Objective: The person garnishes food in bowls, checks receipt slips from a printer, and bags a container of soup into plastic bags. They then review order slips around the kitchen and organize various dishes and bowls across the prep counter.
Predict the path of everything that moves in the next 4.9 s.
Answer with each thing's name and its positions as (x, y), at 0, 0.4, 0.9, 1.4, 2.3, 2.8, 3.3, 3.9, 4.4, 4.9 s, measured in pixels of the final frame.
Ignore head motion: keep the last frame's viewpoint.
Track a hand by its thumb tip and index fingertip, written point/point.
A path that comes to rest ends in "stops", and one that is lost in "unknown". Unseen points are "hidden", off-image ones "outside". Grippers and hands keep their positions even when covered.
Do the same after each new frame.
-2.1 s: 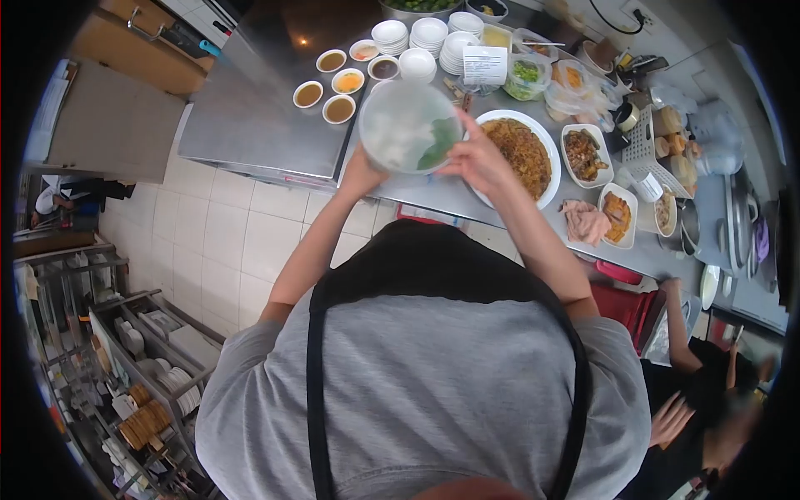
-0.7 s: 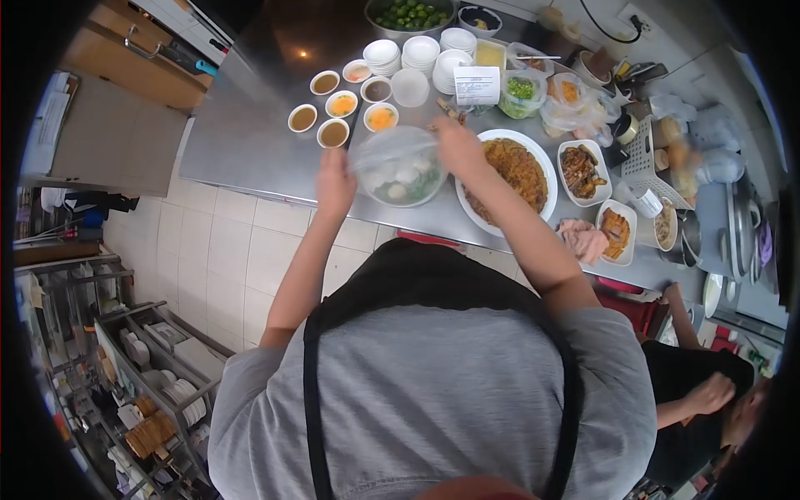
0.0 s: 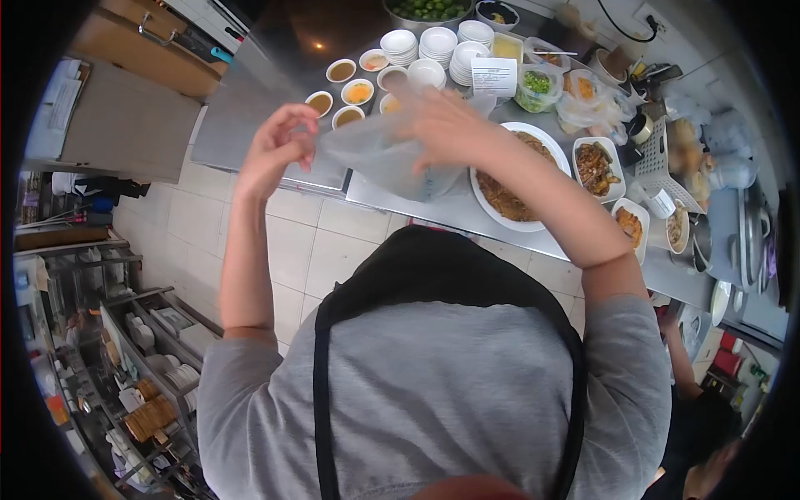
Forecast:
clear plastic bag: (394, 150) (418, 160) (427, 149) (428, 149) (423, 170) (417, 175) (419, 172) (419, 162) stops
left hand: (310, 142)/(314, 117) (421, 158)/(415, 127) (422, 151)/(428, 141) (438, 162)/(438, 155) (422, 156)/(430, 150) (442, 174)/(436, 172) (427, 180)/(423, 170) (434, 170)/(435, 162) (420, 162)/(422, 155) (418, 145)/(416, 141)
right hand: (423, 145)/(418, 134) (389, 160)/(387, 154) (406, 146)/(414, 131) (386, 211)/(381, 203) (440, 180)/(432, 172) (458, 172)/(461, 159) (430, 206)/(429, 222) (414, 164)/(385, 155) (426, 141)/(422, 138) (425, 136)/(426, 136)

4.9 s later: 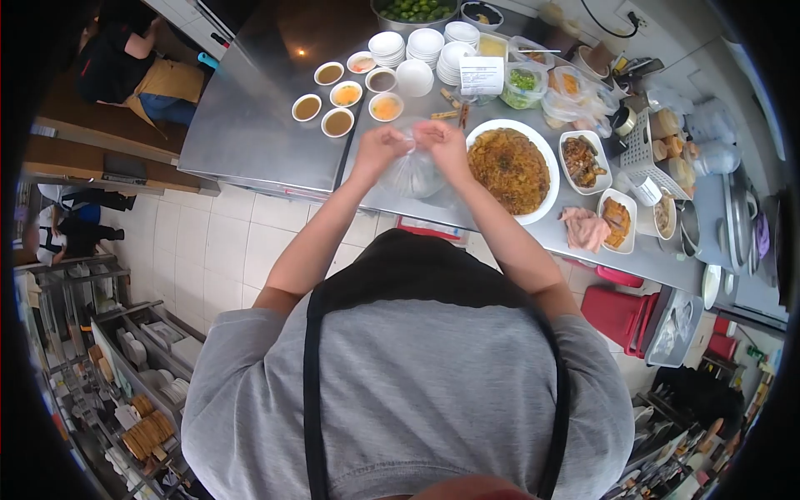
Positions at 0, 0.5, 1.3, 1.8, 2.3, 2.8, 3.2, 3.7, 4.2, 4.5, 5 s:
pink cloth: (584, 227) (584, 227) (584, 227) (584, 227) (569, 220) (565, 218) (574, 219) stops
white printed receipt slip: (481, 75) (481, 75) (481, 75) (481, 75) (484, 79) (490, 90) (479, 87) (481, 76) stops
left hand: (410, 143)/(407, 139) (410, 142)/(410, 133) (414, 139)/(417, 143) (416, 117)/(413, 114) (469, 82)/(475, 73) (481, 90)/(481, 82) (467, 93)/(469, 87) (361, 309)/(357, 304) (389, 339)/(388, 337) (394, 326)/(394, 324) (396, 321)/(396, 319)
right hand: (416, 133)/(418, 134) (421, 143)/(423, 142) (423, 113)/(426, 113) (537, 174)/(546, 169) (569, 223)/(568, 216) (576, 226)/(573, 216) (546, 238)/(545, 223) (432, 252)/(427, 250) (423, 227)/(421, 214) (433, 231)/(431, 223) (428, 218)/(429, 218)

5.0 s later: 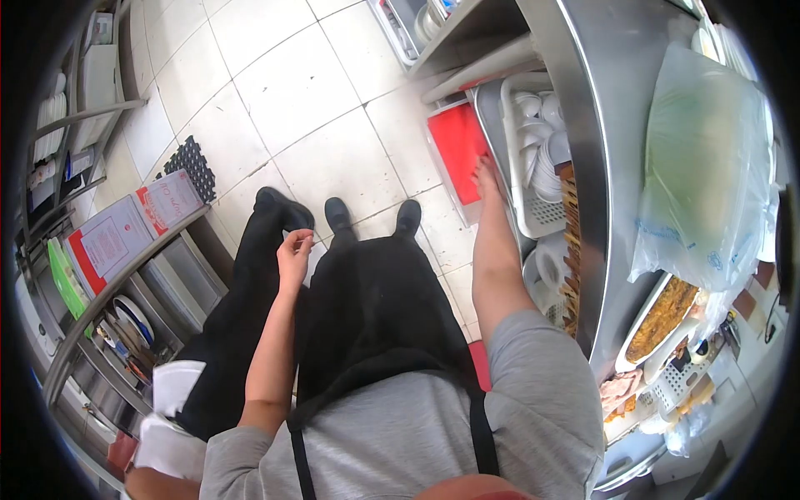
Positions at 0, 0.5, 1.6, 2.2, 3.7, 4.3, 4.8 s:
round clear plastic soup container: (700, 169) (700, 169) (700, 169) (700, 169) (700, 169) (732, 171) hidden
clear plastic bag: (700, 181) (700, 181) (700, 181) (700, 181) (700, 181) (735, 174) hidden
red plastic bag: (460, 150) (430, 333) (417, 488) (217, 349) (239, 62) hidden hidden
left hand: (309, 234)/(311, 231) (430, 327)/(454, 287) (541, 369)/outside (68, 259)/(61, 213) (124, 10)/outside unknown
right hand: (470, 155)/(469, 154) (481, 363)/(491, 304) outside outside (456, 282)/(486, 278) (778, 206)/(769, 215) unknown

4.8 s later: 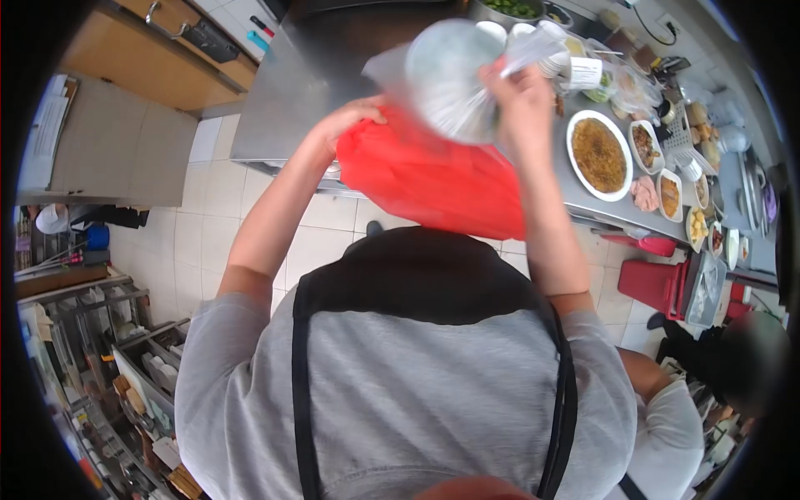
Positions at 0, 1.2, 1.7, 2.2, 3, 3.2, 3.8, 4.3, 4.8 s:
round clear plastic soup container: (455, 77) (243, 97) (232, 54) hidden hidden hidden hidden hidden hidden
clear plastic bag: (460, 82) (243, 97) (234, 52) hidden hidden hidden hidden hidden hidden
red plastic bag: (431, 177) (247, 131) (242, 120) stops
left hand: (384, 118)/(406, 101) (209, 180)/(201, 164) (228, 65)/(216, 41) (573, 86)/(565, 76) (579, 87)/(571, 85) (576, 84)/(571, 82) (556, 52)/(545, 49) outside (660, 17)/(655, 7)
right hand: (483, 69)/(492, 61) (247, 77)/(245, 73) outside (600, 94)/(602, 86) (599, 86)/(595, 87) (599, 87)/(596, 89) (626, 66)/(632, 60) unknown

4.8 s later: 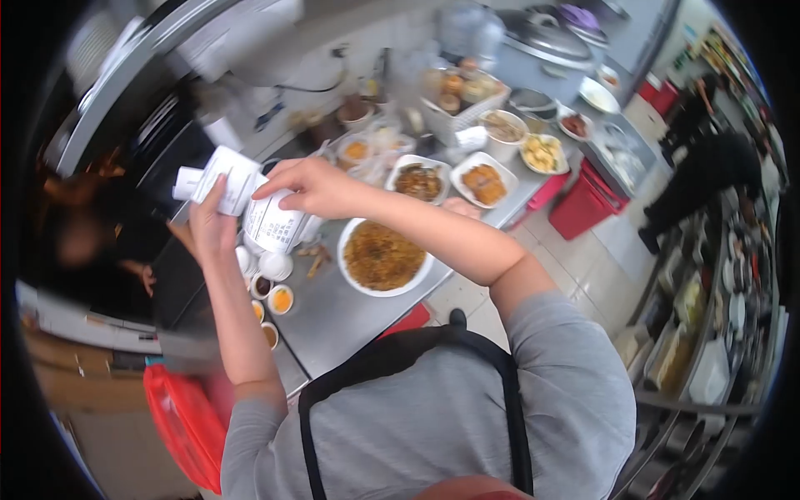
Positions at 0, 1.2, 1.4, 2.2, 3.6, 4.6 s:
curled white order slips: (228, 180) (480, 113) (519, 109) (703, 271) outside outside
long white order slip: (275, 220) outside hidden hidden hidden hidden
left hand: (219, 174)/(219, 161) (517, 100)/(506, 92) (551, 109)/(537, 100) (712, 256)/(714, 259) unknown
right hand: (288, 204)/(260, 194) outside (563, 97)/(554, 82) (718, 281)/(708, 276) unknown

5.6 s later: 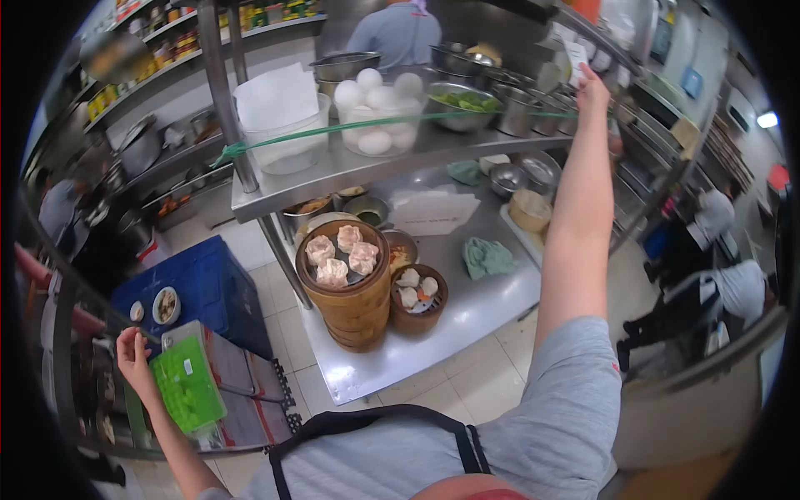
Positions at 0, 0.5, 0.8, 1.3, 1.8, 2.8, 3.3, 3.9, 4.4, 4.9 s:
left hand: (137, 331)/(135, 325) (160, 459)/(150, 453) unknown
right hand: (578, 73)/(579, 59) (514, 4)/outside unknown

